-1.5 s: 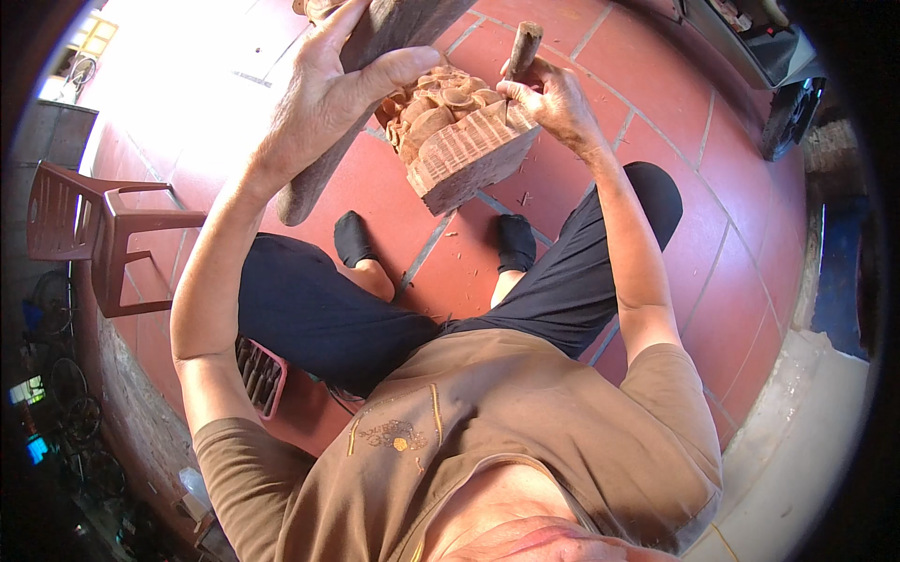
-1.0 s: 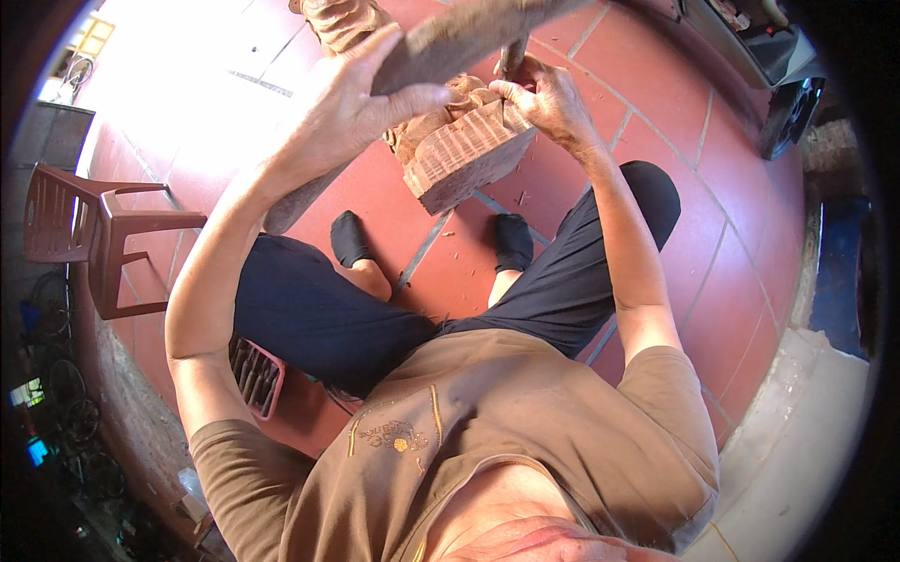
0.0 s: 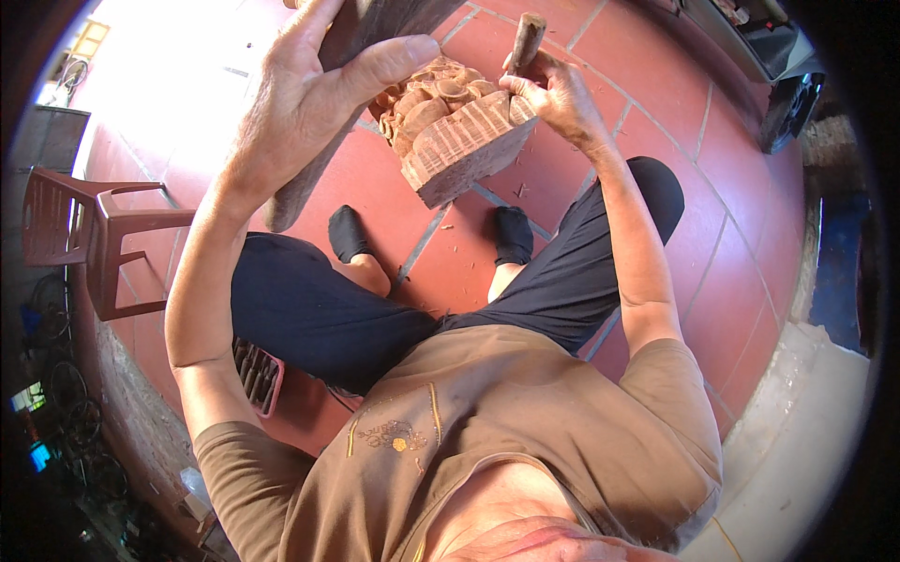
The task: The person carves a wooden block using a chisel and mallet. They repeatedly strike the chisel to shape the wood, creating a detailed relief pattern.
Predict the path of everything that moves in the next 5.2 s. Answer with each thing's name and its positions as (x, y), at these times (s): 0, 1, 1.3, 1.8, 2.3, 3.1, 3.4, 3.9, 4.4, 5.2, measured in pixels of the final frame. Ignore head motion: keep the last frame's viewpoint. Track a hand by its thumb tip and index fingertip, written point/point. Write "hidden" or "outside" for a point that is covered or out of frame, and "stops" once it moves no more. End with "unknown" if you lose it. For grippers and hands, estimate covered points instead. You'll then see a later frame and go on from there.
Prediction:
long wooden mallet stick: (357, 42) (419, 71) (363, 50) (407, 78) (412, 68) (366, 65) (364, 58) (370, 56) (362, 64) (372, 65)
wooden-handled chisel: (520, 60) (516, 65) (533, 63) (509, 70) (512, 70) (515, 70) (507, 74) (507, 75) (516, 73) (509, 76)
left hand: (430, 47)/outside (447, 94)/(413, 33) (417, 59)/(374, 18) (434, 98)/(406, 41) (436, 107)/(402, 48) (420, 83)/(384, 26) (436, 77)/(379, 6) (424, 88)/(367, 31) (446, 89)/(387, 10) (440, 91)/(395, 23)
right hand: (501, 82)/(507, 70) (501, 81)/(510, 72) (513, 82)/(520, 72) (497, 92)/(504, 76) (499, 88)/(506, 75) (498, 91)/(501, 82) (493, 100)/(496, 86) (494, 96)/(496, 84) (501, 92)/(506, 81) (496, 96)/(498, 83)

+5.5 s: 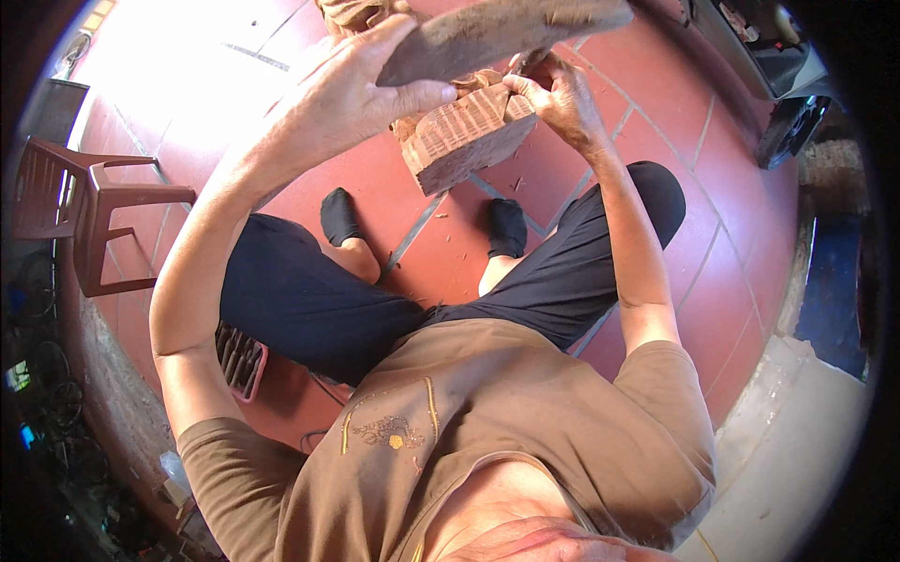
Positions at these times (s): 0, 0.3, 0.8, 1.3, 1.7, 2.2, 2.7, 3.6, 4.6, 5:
long wooden mallet stick: (419, 59) (377, 30) (381, 27) (385, 32) (380, 31) (381, 31) (380, 24) (380, 30) (354, 8) (379, 28)
wooden-handled chisel: (519, 66) (520, 58) (511, 56) (517, 53) (529, 48) (515, 49) (510, 50) (526, 43) (495, 43) (519, 47)
left hand: (448, 99)/(418, 31) (456, 46)/outside (440, 49)/(414, 3) (426, 56)/(401, 9) (446, 51)/outside (448, 45)/outside (448, 47)/outside (431, 50)/(398, 17) (440, 6)/outside (427, 48)/(392, 10)
right hand: (507, 79)/(513, 68) (503, 77)/(510, 67) (494, 75)/(501, 61) (500, 72)/(507, 62) (510, 59)/(516, 50) (500, 64)/(504, 56) (493, 69)/(500, 55) (507, 54)/(511, 46) (481, 62)/(489, 44) (501, 65)/(507, 51)

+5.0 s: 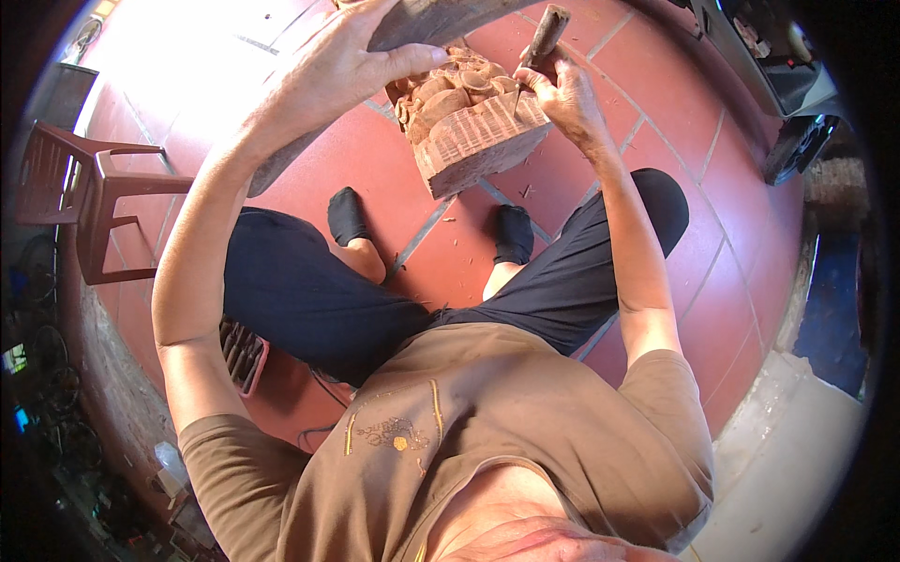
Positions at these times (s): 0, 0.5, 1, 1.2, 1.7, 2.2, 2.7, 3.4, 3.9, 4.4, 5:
long wooden mallet stick: (398, 30) (398, 20) (414, 22) (421, 25) (405, 25) (407, 22) (435, 27) (413, 30) (422, 26) (414, 15) (372, 25)
wooden-handled chisel: (534, 55) (525, 53) (519, 52) (513, 50) (531, 52) (527, 52) (520, 51) (532, 58) (530, 63) (529, 58) (554, 54)
left hand: (447, 53)/(412, 12) (461, 35)/outside (473, 44)/(425, 14) (467, 57)/outside (451, 54)/outside (468, 46)/(428, 4) (458, 55)/(422, 10) (457, 63)/(433, 2) (501, 50)/outside (498, 41)/outside (412, 49)/(380, 25)
right hand: (516, 72)/(522, 58) (512, 66)/(517, 54) (509, 66)/(513, 54) (506, 68)/(511, 52) (514, 68)/(518, 55) (511, 66)/(515, 55) (507, 66)/(515, 52) (515, 74)/(522, 60) (517, 79)/(521, 63) (514, 77)/(519, 62) (539, 64)/(538, 52)

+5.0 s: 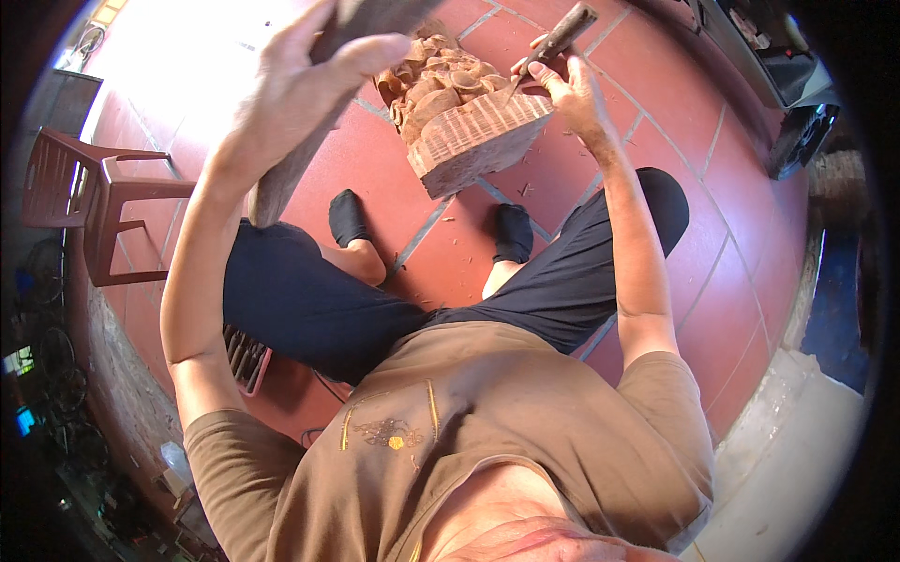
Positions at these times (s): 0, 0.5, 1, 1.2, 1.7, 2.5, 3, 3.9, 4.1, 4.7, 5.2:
long wooden mallet stick: (352, 31) (337, 160) (371, 156) (372, 155) (398, 142) (308, 107) (327, 100) (377, 119) (284, 91) (367, 117) (328, 117)
wooden-handled chisel: (543, 51) (516, 46) (499, 50) (496, 50) (471, 59) (483, 63) (473, 67) (477, 68) (469, 72) (465, 75) (494, 66)
left hand: (388, 52)/(362, 30) (369, 183)/(358, 160) (398, 190)/(379, 170) (399, 191)/(380, 171) (418, 188)/(383, 151) (347, 146)/(321, 117) (368, 150)/(337, 108) (394, 167)/(354, 128) (362, 130)/(315, 101) (383, 143)/(348, 107) (362, 150)/(334, 127)
right hand: (527, 60)/(527, 49) (500, 56)/(503, 43) (485, 65)/(489, 50) (479, 69)/(488, 50) (459, 82)/(460, 52) (469, 84)/(470, 57) (464, 91)/(464, 56) (468, 93)/(466, 59) (464, 96)/(463, 61) (462, 96)/(461, 63) (477, 94)/(478, 62)

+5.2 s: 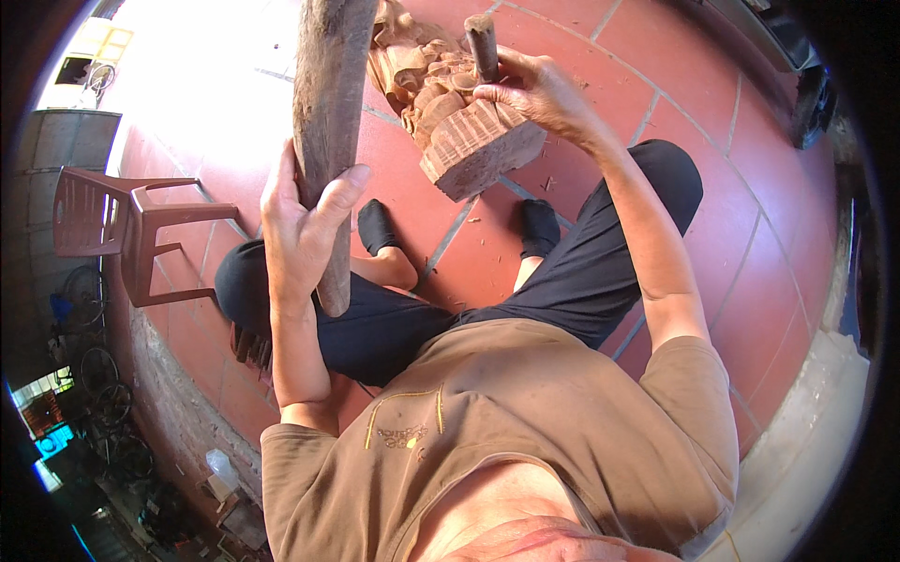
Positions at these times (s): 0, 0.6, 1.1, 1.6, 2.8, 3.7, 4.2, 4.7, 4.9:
long wooden mallet stick: (325, 140) (318, 138) (296, 134) (336, 149) (349, 64) (372, 68) (307, 72) (354, 42) (311, 63)
wooden-handled chisel: (487, 65) (473, 79) (474, 80) (502, 64) (497, 74) (510, 59) stops
left hand: (359, 167)/(334, 148) (370, 166)/(330, 134) (360, 165)/(324, 130) (373, 167)/(347, 148) (418, 95)/(369, 41) (420, 92)/(392, 49) (401, 1)/outside (412, 45)/(377, 12) (392, 24)/outside
right hand: (474, 96)/(471, 64) (469, 107)/(462, 72) (472, 105)/(463, 73) (488, 92)/(485, 70) (486, 99)/(483, 67) (491, 86)/(494, 70) (485, 82)/(490, 67) (487, 75)/(490, 65) (485, 74)/(490, 63)

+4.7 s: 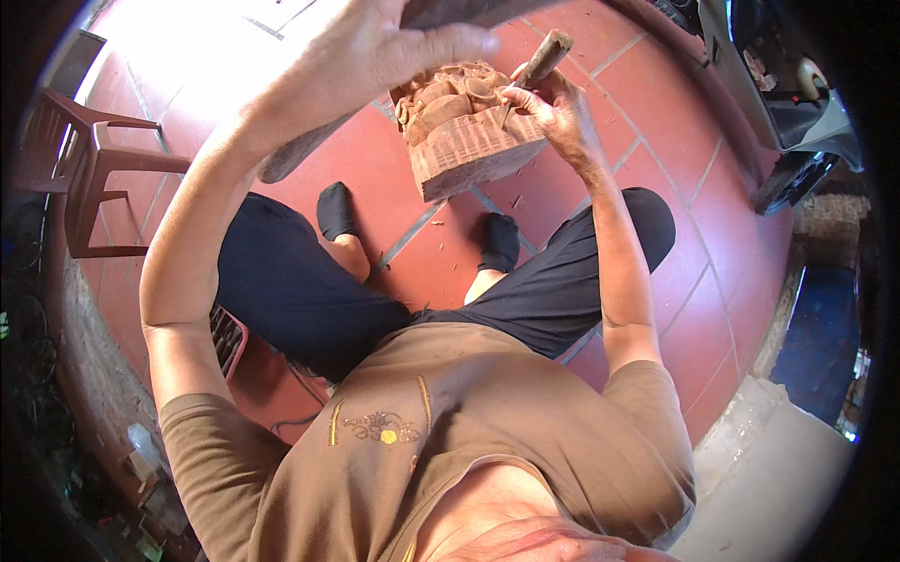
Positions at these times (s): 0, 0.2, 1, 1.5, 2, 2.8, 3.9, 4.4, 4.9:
long wooden mallet stick: (422, 17) (387, 21) (448, 51) (412, 27) (438, 34) (417, 19) (447, 51) stops
left hand: (495, 45)/outside (518, 24)/outside (480, 77)/(427, 37) (455, 60)/(413, 27) (469, 68)/(436, 6) (456, 54)/(416, 18) (457, 81)/(435, 15) (479, 82)/(420, 49) (471, 92)/(442, 32)

